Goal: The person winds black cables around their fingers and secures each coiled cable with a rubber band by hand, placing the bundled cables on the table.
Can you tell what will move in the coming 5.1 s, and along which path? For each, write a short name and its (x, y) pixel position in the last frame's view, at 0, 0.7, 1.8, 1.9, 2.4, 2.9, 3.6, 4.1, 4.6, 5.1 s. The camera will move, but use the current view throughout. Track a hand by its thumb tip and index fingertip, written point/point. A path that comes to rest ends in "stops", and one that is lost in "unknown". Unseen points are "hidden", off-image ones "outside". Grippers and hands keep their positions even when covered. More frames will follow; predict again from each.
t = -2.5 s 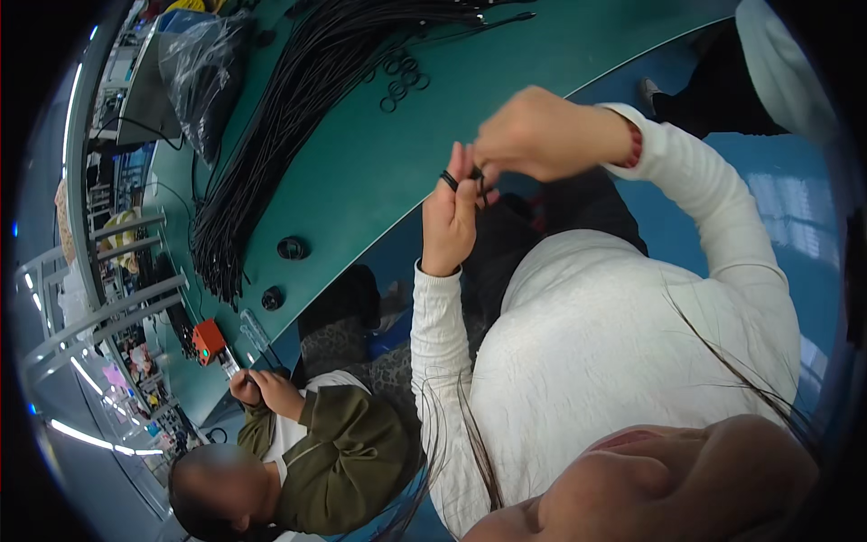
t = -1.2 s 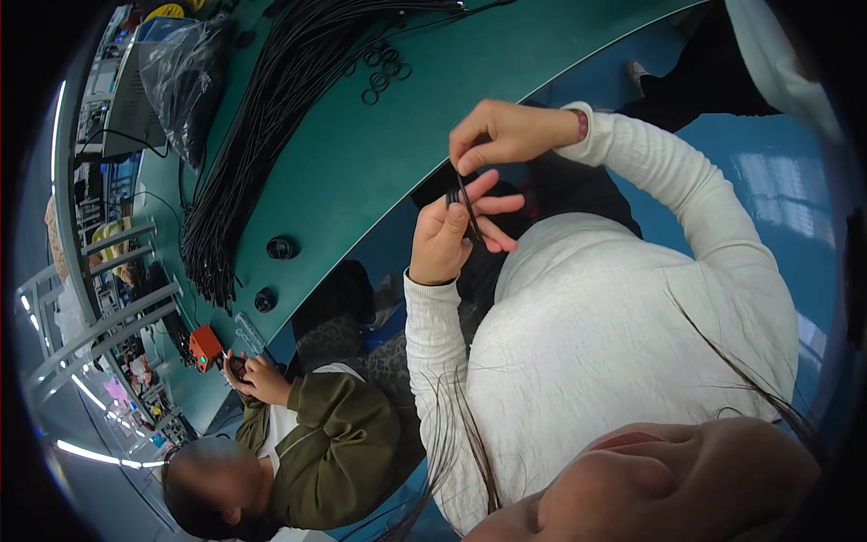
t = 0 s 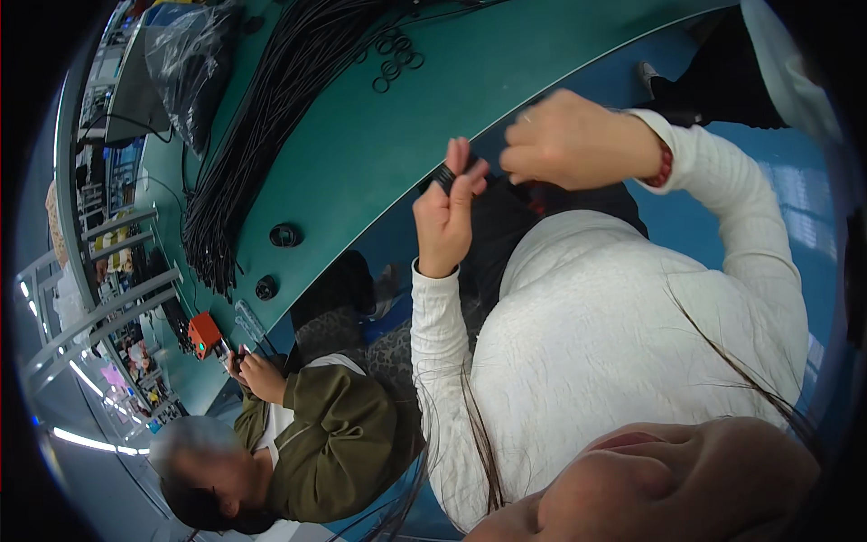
black cable: (450, 176) (419, 193) (466, 171) (470, 156) (468, 150) (471, 146) (414, 154) (400, 147) (402, 143) (429, 144)
black rubber band: hidden hidden hidden hidden hidden hidden hidden (415, 60) (447, 152) (459, 195)
left hand: (462, 176)/(455, 143) (381, 181)/(397, 141) (484, 165)/(497, 157) (495, 164)/(499, 153) (461, 165)/(459, 153) (474, 155)/(501, 157) (424, 166)/(447, 155) (401, 161)/(427, 162) (399, 153)/(429, 154) (417, 156)/(445, 167)
right hand: (527, 180)/(536, 162) (537, 192)/(529, 184) (448, 150)/(439, 174) (452, 171)/(450, 183) (440, 155)/(446, 162) (446, 139)/(435, 138) (396, 155)/(386, 138) (423, 73)/(428, 67) (452, 150)/(458, 153) (484, 201)/(494, 216)

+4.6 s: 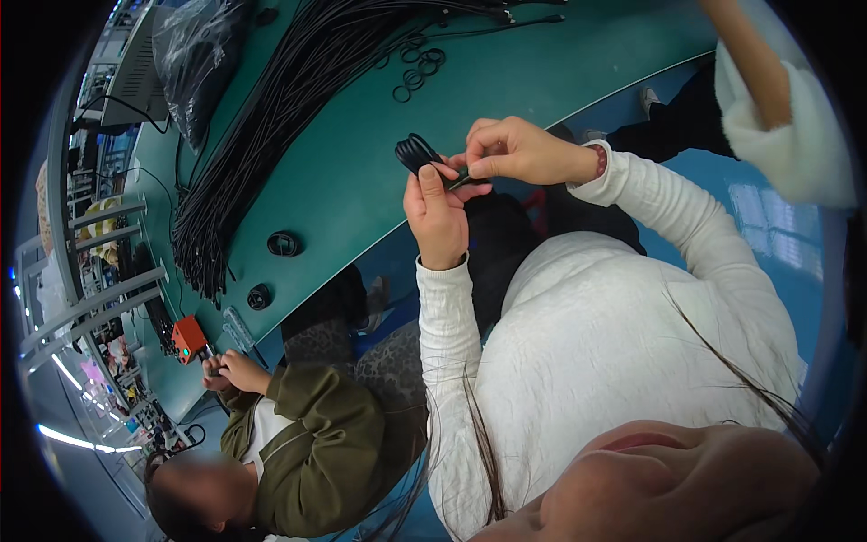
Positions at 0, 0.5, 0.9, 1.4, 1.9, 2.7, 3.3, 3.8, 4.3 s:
black cable: (423, 159) (451, 163) (476, 166) (465, 165) (477, 157) (502, 157) (503, 157) stops
black rubber band: (467, 172) (478, 217) (477, 175) (462, 184) (480, 172) (504, 167) stops
left hand: (420, 169)/(449, 173) (439, 174)/(465, 188) (481, 180)/(490, 200) (455, 184)/(481, 192) (467, 173)/(494, 188) (501, 168)/(523, 168) (502, 169)/(492, 161) (503, 183)/(490, 178) (498, 176)/(498, 171)
right hand: (474, 170)/(476, 174) (503, 225)/(512, 240) (517, 158)/(475, 122) (501, 171)/(471, 161) (487, 155)/(470, 145) (502, 141)/(472, 136) (511, 135)/(489, 133) (510, 146)/(492, 142) (511, 146)/(488, 144)

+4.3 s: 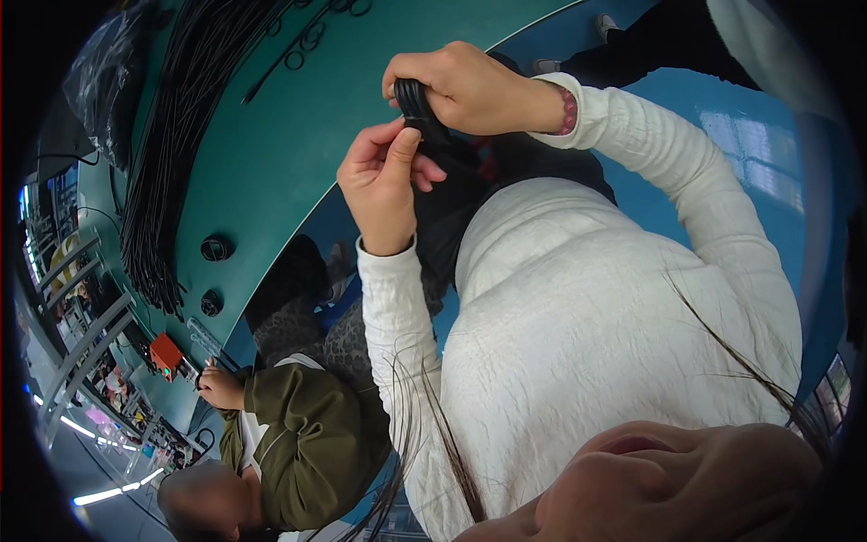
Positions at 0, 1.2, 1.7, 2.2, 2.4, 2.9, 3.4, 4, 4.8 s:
black cable: (419, 112) (412, 115) (404, 111) (399, 112) (427, 115) (471, 123) (481, 103) (481, 37) hidden
black rubber band: (417, 121) (418, 129) (412, 126) (406, 127) (418, 124) (451, 120) (483, 117) hidden hidden
left hand: (410, 130)/(412, 123) (439, 144)/(433, 125) (427, 134)/(417, 117) (425, 143)/(430, 130) (440, 129)/(447, 118) (485, 137)/(485, 130) (497, 129)/(489, 115) (473, 64)/(473, 52) outside
right hand: (426, 90)/(396, 93) (416, 110)/(379, 94) (413, 118)/(420, 118) (416, 93)/(402, 82) (432, 106)/(410, 96) (469, 121)/(473, 104) (493, 80)/(467, 69) (491, 17)/(475, 14) (617, 95)/(613, 94)

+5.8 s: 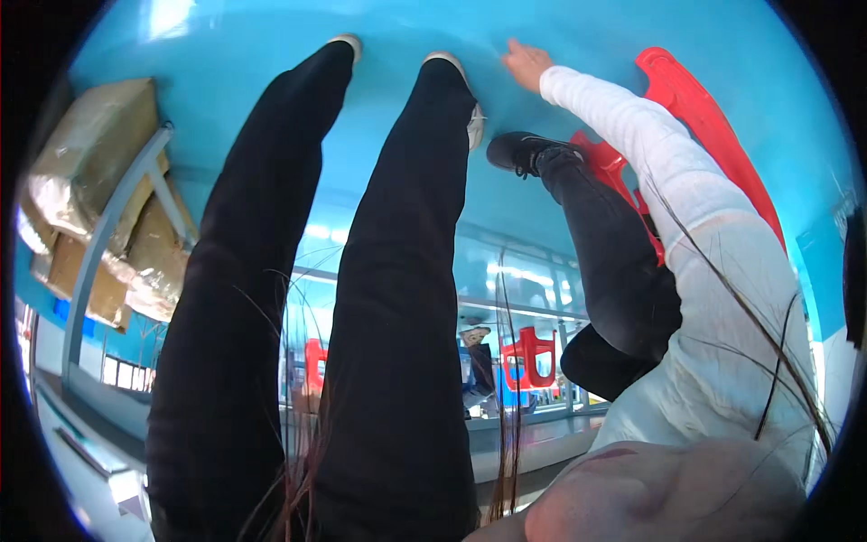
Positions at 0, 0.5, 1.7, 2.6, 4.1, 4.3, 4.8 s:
black cable: hidden hidden hidden (579, 423) (608, 492) (620, 519) (633, 495)
black rubber band: (507, 53) (555, 437) (580, 471) hidden hidden hidden hidden
left hand: (374, 373)/(347, 380) (498, 489)/(472, 497) (578, 458)/(573, 463) (580, 426)/(579, 425) (603, 496)/(602, 489) (609, 500)/(610, 490) (639, 498)/(647, 499)
right hand: (512, 65)/(508, 61) (563, 427)/(553, 407) (575, 466)/(579, 458) (559, 433)/(558, 433) unknown

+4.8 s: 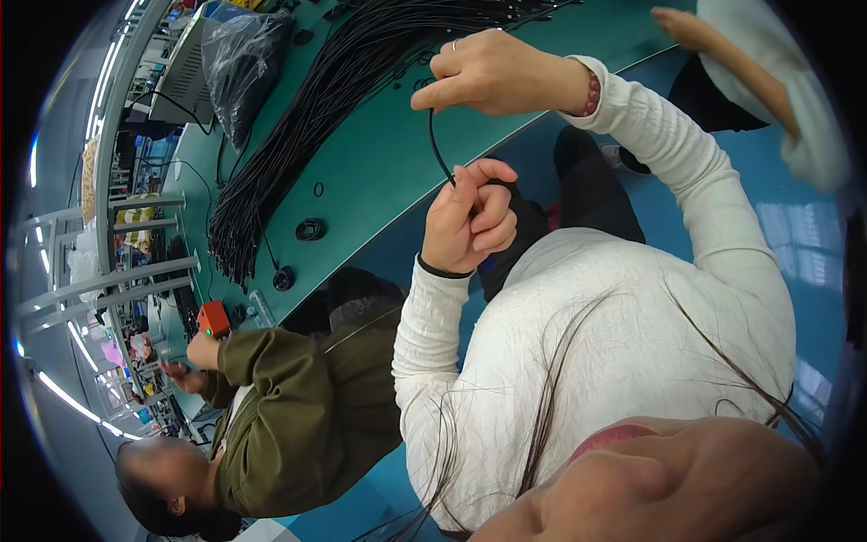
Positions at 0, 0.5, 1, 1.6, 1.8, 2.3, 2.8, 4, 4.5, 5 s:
black cable: (440, 153) (428, 178) (422, 197) (449, 191) (409, 194) (421, 198) (366, 180) (439, 172) (408, 181) (453, 155)
left hand: (449, 164)/(508, 179) (397, 161)/(407, 121) (364, 176)/(422, 127) (426, 192)/(486, 149) (348, 171)/(403, 117) (350, 193)/(411, 131) (331, 175)/(342, 129) (440, 167)/(434, 135) (380, 166)/(399, 131) (467, 156)/(479, 140)
right hand: (442, 104)/(426, 101) (518, 197)/(522, 180) (495, 162)/(491, 154) (476, 133)/(489, 131) (505, 172)/(504, 160) (491, 140)/(507, 127) (517, 203)/(522, 187) (487, 152)/(489, 141) (504, 195)/(509, 189) (488, 155)/(493, 143)

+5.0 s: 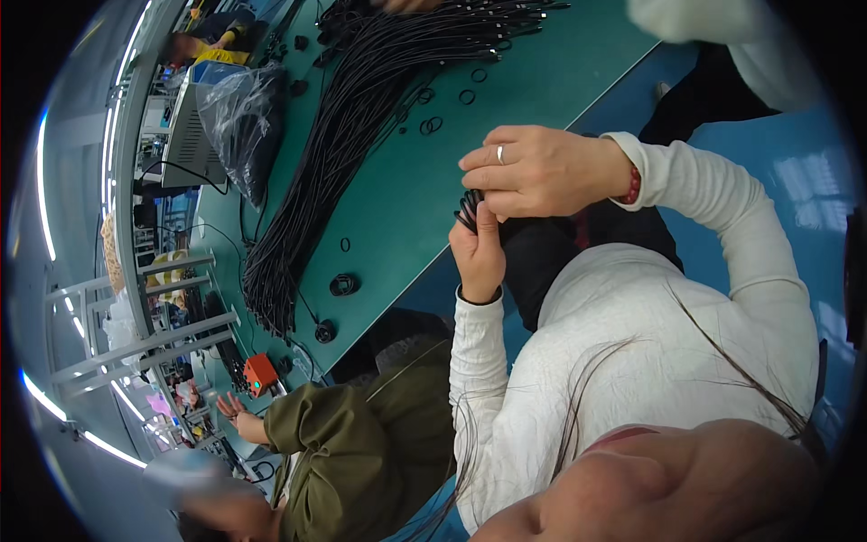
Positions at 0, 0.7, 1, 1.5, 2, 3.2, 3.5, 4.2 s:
black cable: (470, 210) (459, 234) (482, 238) (484, 243) (486, 239) (490, 220) (488, 220) (487, 232)
left hand: (483, 207)/(493, 186) (434, 215)/(425, 201) (495, 229)/(494, 209) (495, 247)/(510, 224) (505, 241)/(517, 225) (505, 235)/(491, 221) (506, 244)/(500, 226) (496, 248)/(511, 243)
right hand: (504, 205)/(508, 193) (554, 247)/(557, 239) (520, 233)/(516, 222) (497, 224)/(488, 229) (487, 227)/(472, 240) (482, 236)/(481, 212) (484, 244)/(471, 221) (500, 234)/(454, 220)

